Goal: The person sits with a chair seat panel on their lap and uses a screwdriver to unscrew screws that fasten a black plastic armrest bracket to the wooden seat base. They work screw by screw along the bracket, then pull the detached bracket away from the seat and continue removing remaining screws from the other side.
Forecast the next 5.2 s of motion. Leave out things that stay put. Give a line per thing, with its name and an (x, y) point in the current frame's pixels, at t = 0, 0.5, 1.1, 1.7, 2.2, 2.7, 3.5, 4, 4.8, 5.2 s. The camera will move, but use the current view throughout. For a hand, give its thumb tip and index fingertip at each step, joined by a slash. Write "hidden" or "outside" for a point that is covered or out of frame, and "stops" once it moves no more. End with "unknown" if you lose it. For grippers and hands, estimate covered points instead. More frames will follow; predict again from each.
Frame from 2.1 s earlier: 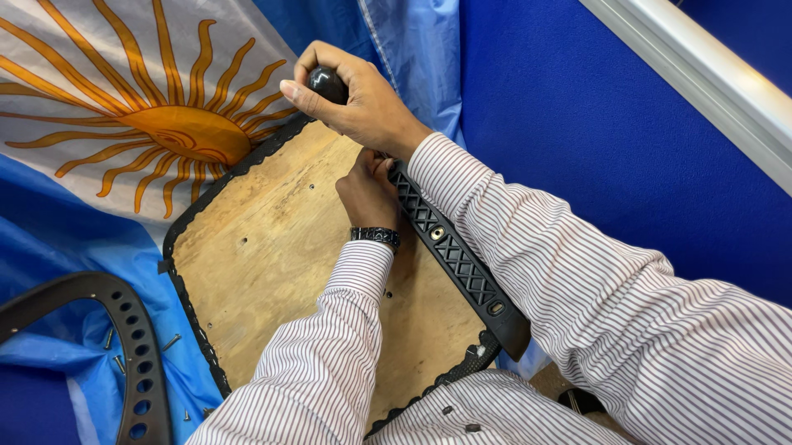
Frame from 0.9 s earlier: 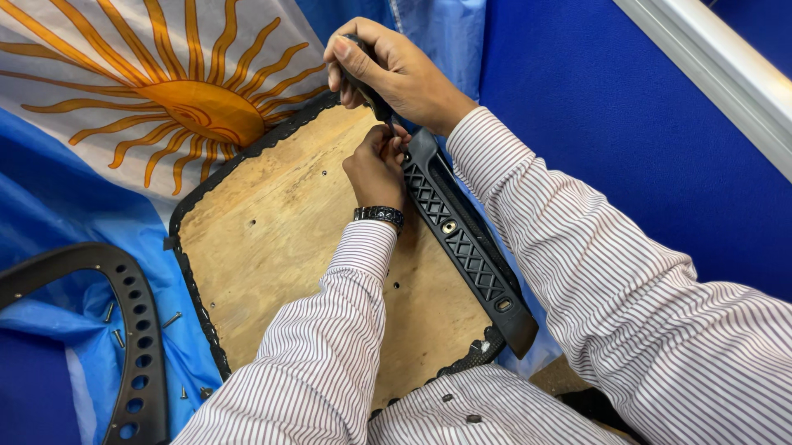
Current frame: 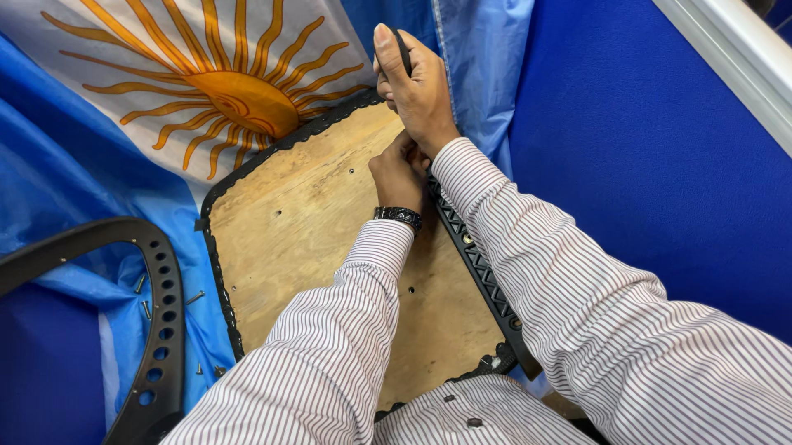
black-handled screwdriver: (408, 84) (416, 86) (395, 92) (390, 94) (374, 90) (381, 107) (380, 109) (388, 101) (376, 98) (394, 93)
left hand: (420, 150)/(420, 134) (422, 148)/(420, 134) (418, 149)/(417, 135) (409, 144)/(407, 150) (420, 150)/(411, 145) (411, 141)/(410, 146) (407, 150)/(412, 156) (419, 153)/(410, 145) stops
right hand: (386, 34)/(388, 74) (396, 30)/(391, 70) (387, 30)/(386, 83) (348, 66)/(368, 100) (329, 67)/(360, 101) (333, 97)/(362, 109) (342, 109)/(369, 120) (369, 45)/(367, 81) (319, 74)/(313, 46) (345, 63)/(369, 87)

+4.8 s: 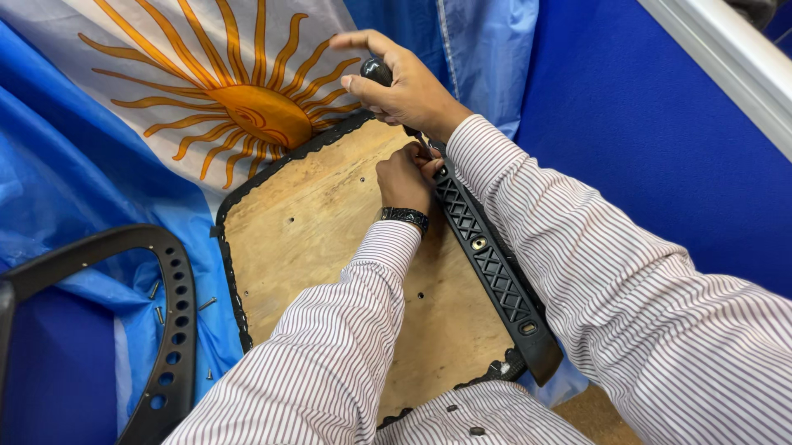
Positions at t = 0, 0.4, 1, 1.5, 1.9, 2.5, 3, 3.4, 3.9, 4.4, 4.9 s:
black-handled screwdriver: (400, 106) (416, 102) (422, 109) (424, 111) (430, 107) (425, 108) stops
right hand: (348, 83)/(343, 58) (371, 74)/(393, 96) (379, 68)/(402, 94) (386, 68)/(402, 101) (393, 63)/(407, 94) (413, 40)/(402, 98) (416, 41)/(406, 94) (402, 40)/(398, 90) (405, 31)/(416, 95) (391, 40)/(392, 85) (404, 43)/(407, 99)

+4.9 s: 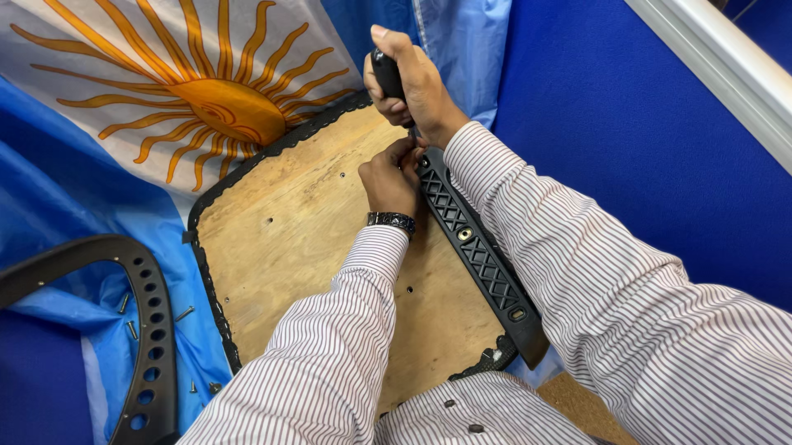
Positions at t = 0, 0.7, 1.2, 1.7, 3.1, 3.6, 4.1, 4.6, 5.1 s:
black-handled screwdriver: (400, 99) (390, 96) (393, 100) (393, 99) (393, 92) (392, 82) (392, 86) (397, 92) (399, 92)
right hand: (378, 29)/(384, 90) (372, 26)/(381, 91) (352, 63)/(361, 76) (353, 65)/(361, 73) (358, 48)/(377, 69) (350, 57)/(361, 60) (352, 62)/(362, 66) (365, 50)/(372, 69) (358, 60)/(377, 76)

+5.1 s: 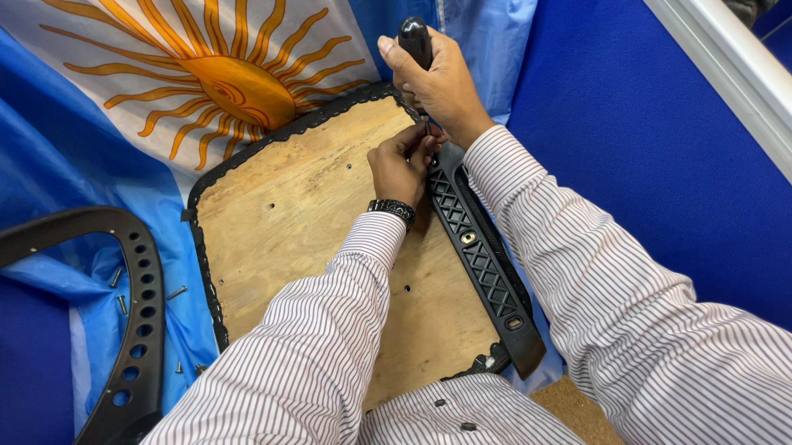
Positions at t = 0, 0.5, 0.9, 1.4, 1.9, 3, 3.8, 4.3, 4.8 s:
right hand: (384, 48)/(402, 66) (383, 56)/(407, 66) (367, 56)/(380, 59) (376, 71)/(401, 80) (407, 85)/(396, 63) (415, 95)/(414, 71) (421, 97)/(416, 81) (422, 98)/(423, 75) (418, 89)/(424, 66)

